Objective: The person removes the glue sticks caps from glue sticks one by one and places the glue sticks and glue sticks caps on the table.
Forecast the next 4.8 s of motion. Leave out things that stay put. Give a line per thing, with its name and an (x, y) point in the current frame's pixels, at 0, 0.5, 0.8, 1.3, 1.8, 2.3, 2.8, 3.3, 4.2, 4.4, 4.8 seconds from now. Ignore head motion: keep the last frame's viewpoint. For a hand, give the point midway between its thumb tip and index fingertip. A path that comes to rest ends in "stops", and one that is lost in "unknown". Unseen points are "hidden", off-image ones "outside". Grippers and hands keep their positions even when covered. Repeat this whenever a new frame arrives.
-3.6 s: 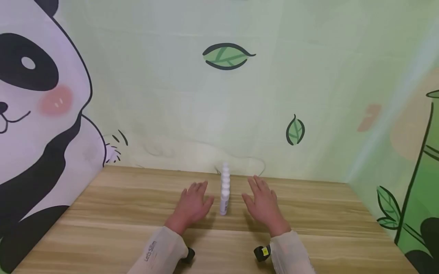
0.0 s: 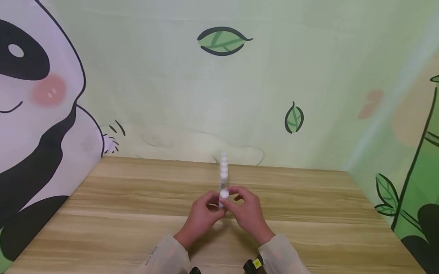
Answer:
white glue stick: (223, 202) (224, 202) (223, 202) (222, 201) (224, 199) (238, 193) (254, 181) (263, 177) stops
translucent glue stick cap: (224, 195) (226, 194) (231, 189) (236, 192) (236, 200) (251, 192) (262, 183) (271, 182) stops
left hand: (224, 198) (224, 200) (223, 201) (222, 199) (224, 197) (238, 189) (250, 177) (259, 174) (258, 175) (257, 176) (251, 179)
right hand: (220, 191) (221, 190) (226, 185) (230, 187) (231, 196) (245, 186) (258, 177) (266, 177) stops

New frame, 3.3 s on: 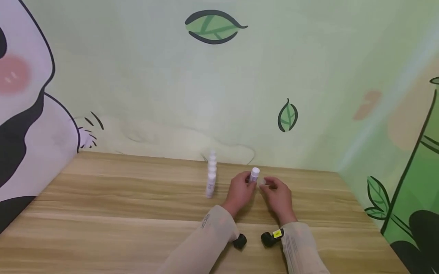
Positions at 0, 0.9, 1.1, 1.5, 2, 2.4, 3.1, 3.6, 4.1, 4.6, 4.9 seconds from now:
white glue stick: (210, 186) (210, 186) (210, 186) (210, 186) (210, 186) (213, 185) (213, 185) (212, 184) (216, 184) (220, 184) (219, 185)
translucent glue stick cap: (212, 177) (212, 177) (212, 177) (212, 177) (212, 177) (212, 176) (212, 176) (213, 176) (217, 175) (221, 175) (221, 176)
left hand: (249, 174) (248, 176) (247, 176) (241, 180) (215, 183) (207, 182) (210, 180) (211, 180) (214, 178) (220, 180) (220, 181)
right hand: (257, 178) (255, 181) (255, 181) (256, 181) (256, 180) (256, 181) (256, 181) (256, 181) (259, 174) (236, 169) (224, 174)

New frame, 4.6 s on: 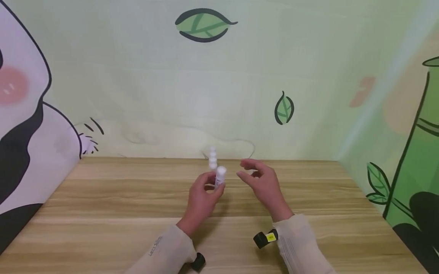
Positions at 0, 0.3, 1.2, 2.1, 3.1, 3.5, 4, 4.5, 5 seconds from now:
white glue stick: (219, 180) (219, 181) (222, 184) (222, 188) (238, 185) (248, 183) (255, 182) stops
translucent glue stick cap: (222, 171) (221, 172) (224, 175) (225, 173) (254, 177) (261, 183) (264, 187) stops
left hand: (220, 176) (221, 177) (223, 181) (222, 185) (236, 181) (246, 178) (252, 176) stops
right hand: (236, 164) (224, 170) (220, 173) (221, 171) (248, 172) (256, 179) (260, 182) stops

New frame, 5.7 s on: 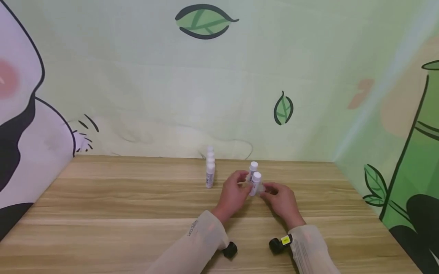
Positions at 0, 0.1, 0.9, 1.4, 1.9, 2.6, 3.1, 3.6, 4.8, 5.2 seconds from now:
white glue stick: (210, 176) (210, 176) (210, 176) (210, 175) (210, 174) (211, 175) (211, 175) (216, 180) (233, 198) (233, 198)
translucent glue stick cap: (211, 167) (211, 167) (211, 167) (211, 167) (211, 167) (210, 167) (211, 168) (216, 172) (234, 188) (235, 189)
left hand: (246, 175) (243, 174) (218, 176) (207, 172) (208, 171) (209, 171) (210, 172) (214, 175) (230, 192) (231, 192)
right hand: (256, 184) (256, 184) (256, 184) (256, 184) (256, 184) (256, 184) (259, 181) (261, 169) (228, 185) (228, 185)

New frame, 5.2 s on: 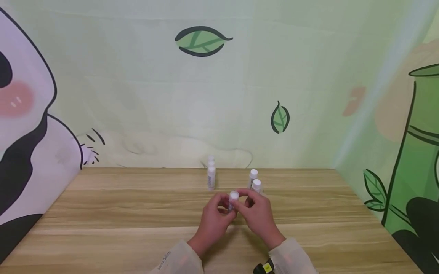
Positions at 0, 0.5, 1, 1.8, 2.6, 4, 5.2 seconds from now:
white glue stick: (233, 204) (234, 205) (233, 207) (238, 208) (255, 205) (259, 205) (259, 206)
translucent glue stick cap: (235, 196) (235, 195) (240, 191) (253, 199) (268, 205) (266, 208) (266, 209)
left hand: (231, 199) (233, 200) (232, 200) (236, 200) (252, 198) (253, 201) (226, 186)
right hand: (228, 192) (230, 191) (234, 187) (246, 193) (260, 198) (259, 204) (259, 204)

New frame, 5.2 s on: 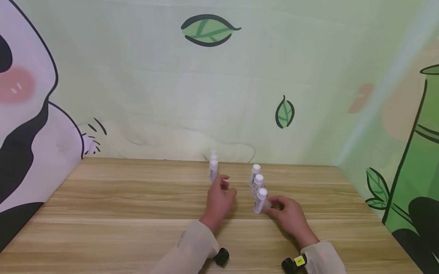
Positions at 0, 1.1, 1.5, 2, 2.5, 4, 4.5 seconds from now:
white glue stick: (213, 172) (213, 171) (213, 171) (213, 170) (213, 170) (219, 179) (224, 186)
translucent glue stick cap: (213, 164) (214, 163) (214, 164) (214, 164) (213, 164) (220, 171) (225, 178)
left hand: (228, 180) (211, 169) (212, 167) (213, 167) (212, 167) (218, 175) (223, 182)
right hand: (260, 199) (260, 199) (261, 199) (261, 200) (261, 200) (252, 194) (246, 196)

